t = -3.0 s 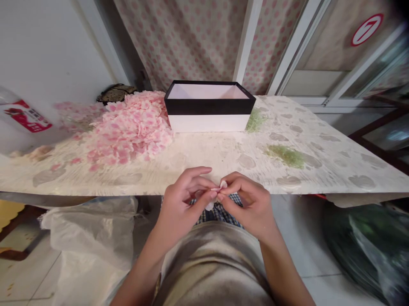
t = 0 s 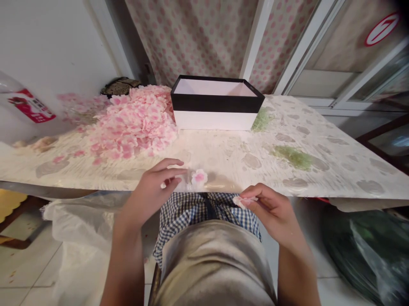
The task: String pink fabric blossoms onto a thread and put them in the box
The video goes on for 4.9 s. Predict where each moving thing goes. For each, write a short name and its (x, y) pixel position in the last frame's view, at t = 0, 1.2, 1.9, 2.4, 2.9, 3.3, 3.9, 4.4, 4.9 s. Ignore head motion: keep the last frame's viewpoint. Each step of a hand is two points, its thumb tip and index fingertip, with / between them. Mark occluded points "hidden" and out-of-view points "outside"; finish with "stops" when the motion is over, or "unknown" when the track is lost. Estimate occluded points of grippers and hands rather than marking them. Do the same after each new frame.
pink fabric blossom sprig: (199, 178) (240, 245) (235, 256) (208, 161) (208, 170) (208, 171) (207, 163) stops
pink fabric blossom: (243, 201) (255, 244) (250, 251) hidden hidden hidden hidden hidden hidden
left hand: (181, 175)/(189, 173) (242, 234)/(240, 238) (245, 243)/(238, 250) (199, 158)/(202, 159) (197, 170)/(200, 172) (197, 172)/(200, 175) (198, 166)/(200, 171) (157, 142)/(153, 139) (156, 140)/(153, 132)
right hand: (242, 200)/(242, 200) (250, 231)/(247, 243) (244, 236)/(250, 251) (229, 154)/(224, 151) (198, 151)/(191, 150) (191, 153)/(187, 158) (235, 161)/(232, 164) (241, 158)/(237, 155) (239, 158)/(238, 156)

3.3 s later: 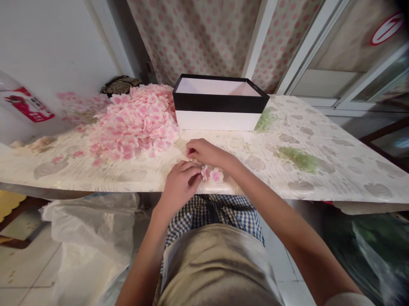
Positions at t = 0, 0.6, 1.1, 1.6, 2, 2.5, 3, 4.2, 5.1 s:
pink fabric blossom sprig: (212, 174) (211, 166) stops
pink fabric blossom: hidden hidden hidden hidden hidden (180, 158) (231, 185) (246, 197) (236, 206)
left hand: (200, 174)/(203, 177) (201, 168)/(203, 173) (159, 143)/(155, 139) (157, 141)/(154, 132) (161, 141)/(158, 134) (184, 156)/(176, 145) (228, 185)/(223, 166) (170, 151)/(175, 151) (231, 197)/(235, 199)
right hand: (193, 155)/(190, 160) (239, 163)/(236, 166) (245, 160)/(240, 156) (243, 159)/(241, 158) (243, 160)/(245, 160) (246, 157)/(246, 157) (235, 192)/(234, 194) (246, 198)/(245, 193) (237, 208)/(239, 212)

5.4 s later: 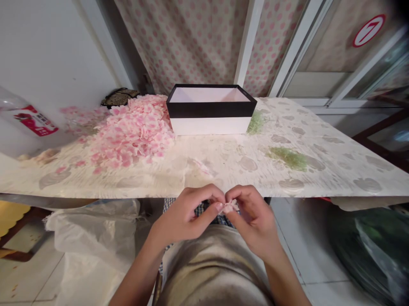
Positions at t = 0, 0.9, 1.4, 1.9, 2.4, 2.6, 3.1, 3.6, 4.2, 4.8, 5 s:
pink fabric blossom sprig: (204, 167) (203, 170) (215, 184) (215, 186) (233, 203) (227, 227) (224, 233) (225, 244) (229, 251) (236, 230) (205, 98)
pink fabric blossom: (229, 207) (239, 199) (239, 204) (239, 204) (268, 235) (254, 231) (244, 251) (245, 234) (244, 240) hidden hidden
left hand: (221, 205)/(225, 209) (198, 173)/(200, 170) (209, 181)/(216, 178) (208, 179)/(211, 183) (222, 199)/(226, 207) (228, 214)/(232, 223) (228, 212)/(229, 225) (230, 228)/(235, 241) (232, 237)/(225, 254) (206, 224)/(222, 215) (181, 192)/(186, 173)
right hand: (226, 206)/(227, 203) (236, 198)/(235, 197) (237, 204)/(236, 202) (238, 203)/(235, 202) (263, 230)/(262, 231) (252, 229)/(249, 231) (244, 246)/(240, 256) (243, 230)/(242, 235) (238, 235)/(242, 242) (235, 232)/(239, 235) (223, 111)/(225, 108)

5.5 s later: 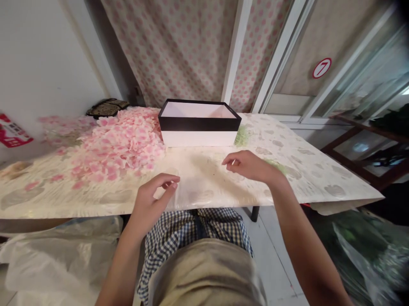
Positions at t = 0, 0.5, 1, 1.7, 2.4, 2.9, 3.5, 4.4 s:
pink fabric blossom: hidden hidden hidden (187, 167) (192, 168) (222, 193) (231, 211) (228, 216)
left hand: (177, 185)/(179, 182) (160, 175)/(163, 173) (154, 147)/(153, 145) (177, 169)/(185, 165) (189, 168)/(188, 171) (221, 197)/(223, 196) (213, 216)/(219, 215) (202, 191)/(199, 193)
right hand: (229, 166)/(222, 167) (229, 178)/(224, 179) (231, 175)/(227, 173) (230, 176)/(227, 174) (228, 180)/(228, 179) (223, 201)/(224, 200) (229, 209)/(229, 207) (229, 212)/(226, 214)

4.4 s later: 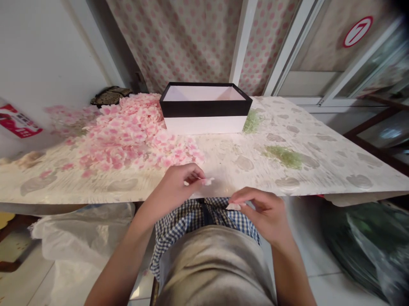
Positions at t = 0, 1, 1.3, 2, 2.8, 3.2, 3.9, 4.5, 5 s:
pink fabric blossom: (235, 207) (234, 202) (247, 151) (243, 194) (252, 227) (247, 242) (246, 242) (197, 181) (197, 158)
pink fabric blossom: (206, 181) (228, 204) hidden hidden hidden hidden hidden hidden hidden
left hand: (207, 180)/(203, 182) (226, 202)/(233, 206) (223, 196)/(229, 202) (229, 178)/(229, 183) (237, 215)/(241, 225) (232, 235)/(226, 249) (234, 239)/(233, 252) (198, 171)/(201, 167) (193, 157)/(198, 152)
right hand: (235, 202)/(232, 205) (233, 197)/(233, 195) (247, 153)/(245, 154) (244, 195)/(241, 194) (246, 221)/(249, 226) (240, 239)/(242, 245) (238, 241)/(247, 246) (237, 164)/(234, 164) (244, 158)/(238, 156)

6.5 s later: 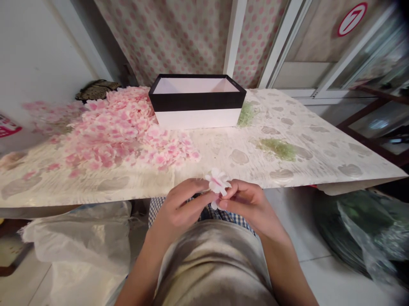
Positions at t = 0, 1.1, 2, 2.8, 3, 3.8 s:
pink fabric blossom: (218, 181) (224, 200) (235, 186) (227, 194) (229, 195) (256, 243)
pink fabric blossom: hidden (197, 153) (226, 175) (226, 170) (226, 170) (226, 187)
left hand: (207, 198)/(218, 197) (192, 154)/(196, 155) (206, 184)/(217, 187) (223, 190)/(226, 197) (223, 195)/(228, 200) (219, 193)/(223, 193)
right hand: (218, 204)/(227, 204) (222, 200)/(225, 197) (231, 190)/(236, 187) (225, 196)/(230, 199) (225, 197)/(227, 188) (261, 245)/(258, 247)

